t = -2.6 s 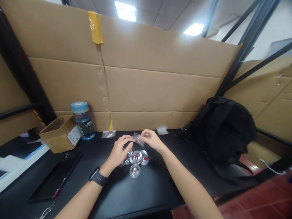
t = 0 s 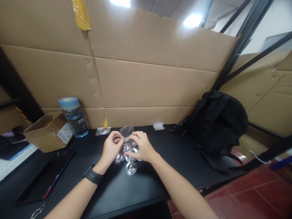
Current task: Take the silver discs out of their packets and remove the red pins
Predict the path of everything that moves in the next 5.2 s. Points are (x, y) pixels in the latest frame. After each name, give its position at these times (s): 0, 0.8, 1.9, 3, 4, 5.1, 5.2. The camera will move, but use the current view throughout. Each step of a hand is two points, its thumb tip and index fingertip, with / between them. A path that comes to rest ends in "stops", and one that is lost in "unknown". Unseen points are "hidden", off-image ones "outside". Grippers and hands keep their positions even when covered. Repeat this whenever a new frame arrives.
clear plastic packet: (126, 131) (158, 125) stops
clear plastic packet: (103, 131) (103, 131) (103, 131) (124, 135) (131, 134) (132, 136) (132, 136)
silver disc: (104, 131) (104, 131) hidden (125, 134) (131, 133) stops
left hand: (125, 138)/(121, 137) (123, 138)/(123, 135) (113, 137)/(115, 135) (120, 134)/(120, 132) (129, 144)/(125, 136) (127, 143)/(130, 135) (127, 143)/(130, 135)
right hand: (128, 149)/(129, 139) (160, 130)/(159, 128) (159, 128)/(155, 126) (129, 136)/(130, 129) (135, 134)/(137, 130) (137, 132)/(136, 130) (137, 132)/(136, 130)

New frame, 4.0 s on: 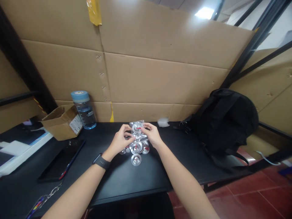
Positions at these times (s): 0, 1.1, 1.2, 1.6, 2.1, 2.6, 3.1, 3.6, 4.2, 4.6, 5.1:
clear plastic packet: (137, 128) (138, 130) (138, 130) (138, 130) (139, 128) (137, 127) (134, 121) (165, 122) (162, 121) stops
silver disc: (137, 128) (138, 129) (138, 129) (139, 130) (139, 135) stops
left hand: (135, 138)/(131, 129) (132, 136)/(135, 130) (132, 136)/(135, 129) (132, 136)/(136, 129) (132, 134)/(135, 128) (135, 135)/(136, 129) (133, 133)/(135, 127) (132, 133)/(134, 126) stops
right hand: (141, 129)/(142, 125) (143, 126)/(141, 125) (143, 126)/(142, 125) (143, 126)/(142, 125) (144, 124)/(143, 124) (142, 129)/(144, 122) (138, 135)/(133, 129) (168, 128)/(165, 127) (165, 124)/(163, 124) stops

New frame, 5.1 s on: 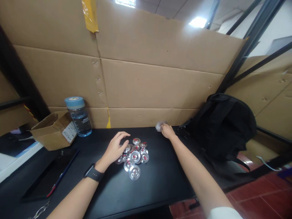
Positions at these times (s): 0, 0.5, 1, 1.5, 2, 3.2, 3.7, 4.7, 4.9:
silver disc: (136, 141) (136, 141) (133, 137) (132, 136) (132, 140) hidden (153, 139) hidden hidden
silver disc: (143, 145) (143, 145) (143, 145) (143, 145) (143, 145) (143, 145) (133, 138) (152, 137) (152, 137)
red pin: (136, 141) (136, 141) (134, 134) (135, 133) (130, 138) hidden hidden hidden hidden
red pin: hidden hidden hidden hidden hidden hidden (131, 138) (116, 140) (116, 140)
left hand: (127, 140)/(130, 136) (121, 138)/(123, 136) (126, 138)/(129, 136) (130, 140)/(130, 137) (129, 140)/(129, 140) (117, 137)/(118, 137) (131, 140)/(131, 138) (114, 139)/(114, 140) (115, 140)/(114, 140)
right hand: (162, 129)/(160, 128) (142, 139)/(142, 136) (134, 134)/(134, 134) (133, 135)/(134, 135) (131, 137)/(132, 137) (145, 142)/(144, 142) (134, 139)/(134, 139) (151, 140)/(151, 137) (151, 139)/(150, 138)

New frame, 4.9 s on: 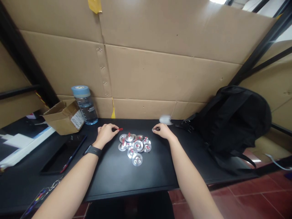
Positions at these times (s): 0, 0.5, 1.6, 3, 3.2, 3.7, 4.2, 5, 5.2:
silver disc: (140, 137) (140, 137) (143, 131) (156, 130) (156, 130) (156, 130) hidden hidden hidden
silver disc: hidden hidden hidden (132, 138) (133, 131) (135, 127) (138, 127) (155, 130) (154, 129)
red pin: hidden hidden hidden hidden hidden (134, 127) (130, 128) (120, 130) (121, 130)
left hand: (119, 129)/(118, 130) (118, 129)/(119, 127) (127, 129)/(127, 130) (121, 131)/(122, 129) (123, 129)/(124, 127) (132, 129)/(133, 130) (127, 128)/(127, 129) (120, 131)/(120, 130) (121, 131)/(121, 131)
right hand: (154, 131)/(153, 130) (147, 139)/(146, 137) (147, 130)/(145, 130) (131, 137)/(128, 138) (135, 129)/(133, 129) (136, 128)/(136, 125) (137, 132)/(137, 123) (154, 133)/(153, 130) (151, 132)/(149, 129)

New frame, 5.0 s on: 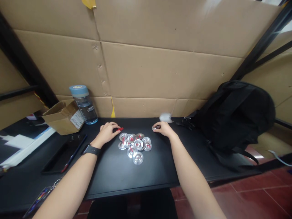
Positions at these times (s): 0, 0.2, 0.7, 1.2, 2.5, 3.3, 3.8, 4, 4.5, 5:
silver disc: (131, 138) (131, 138) (131, 138) (133, 134) (155, 128) (153, 128) (152, 128) hidden hidden hidden
silver disc: hidden hidden hidden hidden hidden hidden (132, 132) (135, 124) (132, 130) (132, 130)
red pin: hidden hidden hidden (131, 134) (122, 128) hidden hidden hidden hidden hidden
red pin: hidden hidden hidden hidden hidden hidden hidden (138, 123) (135, 129) (132, 129)
left hand: (120, 130)/(121, 129) (121, 130)/(121, 130) (123, 128)/(123, 128) (131, 135)/(132, 135) (122, 130)/(122, 130) (125, 135)/(124, 135) (133, 130)/(133, 129) (129, 125)/(130, 122) (131, 131)/(132, 130) (130, 131)/(132, 131)
right hand: (154, 131)/(153, 128) (151, 130)/(150, 128) (134, 143)/(131, 140) (132, 137)/(130, 136) (158, 125)/(156, 126) (141, 128)/(140, 126) (131, 138)/(134, 135) (135, 128)/(139, 125) (133, 133)/(137, 124) (134, 134)/(137, 126)

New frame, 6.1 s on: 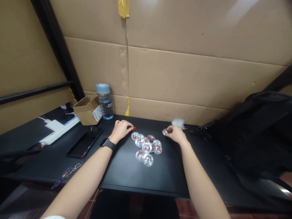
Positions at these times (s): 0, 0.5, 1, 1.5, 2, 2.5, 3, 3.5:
silver disc: (151, 138) (150, 139) (149, 136) (146, 136) (166, 132) stops
red pin: (151, 137) (151, 137) (151, 136) (145, 135) (134, 129) (134, 128) hidden hidden
left hand: (133, 127)/(134, 128) (133, 126)/(134, 126) (141, 128)/(143, 129) (145, 133)/(144, 135) (133, 128)/(132, 128) (134, 129)/(134, 129) (137, 130)/(137, 131) (138, 130)/(138, 131)
right hand: (167, 135)/(167, 132) (151, 139)/(148, 137) (151, 133)/(148, 134) (149, 136)/(147, 138) (169, 128)/(167, 131) (167, 127)/(166, 129) (166, 130)/(164, 130) (147, 141)/(146, 140)

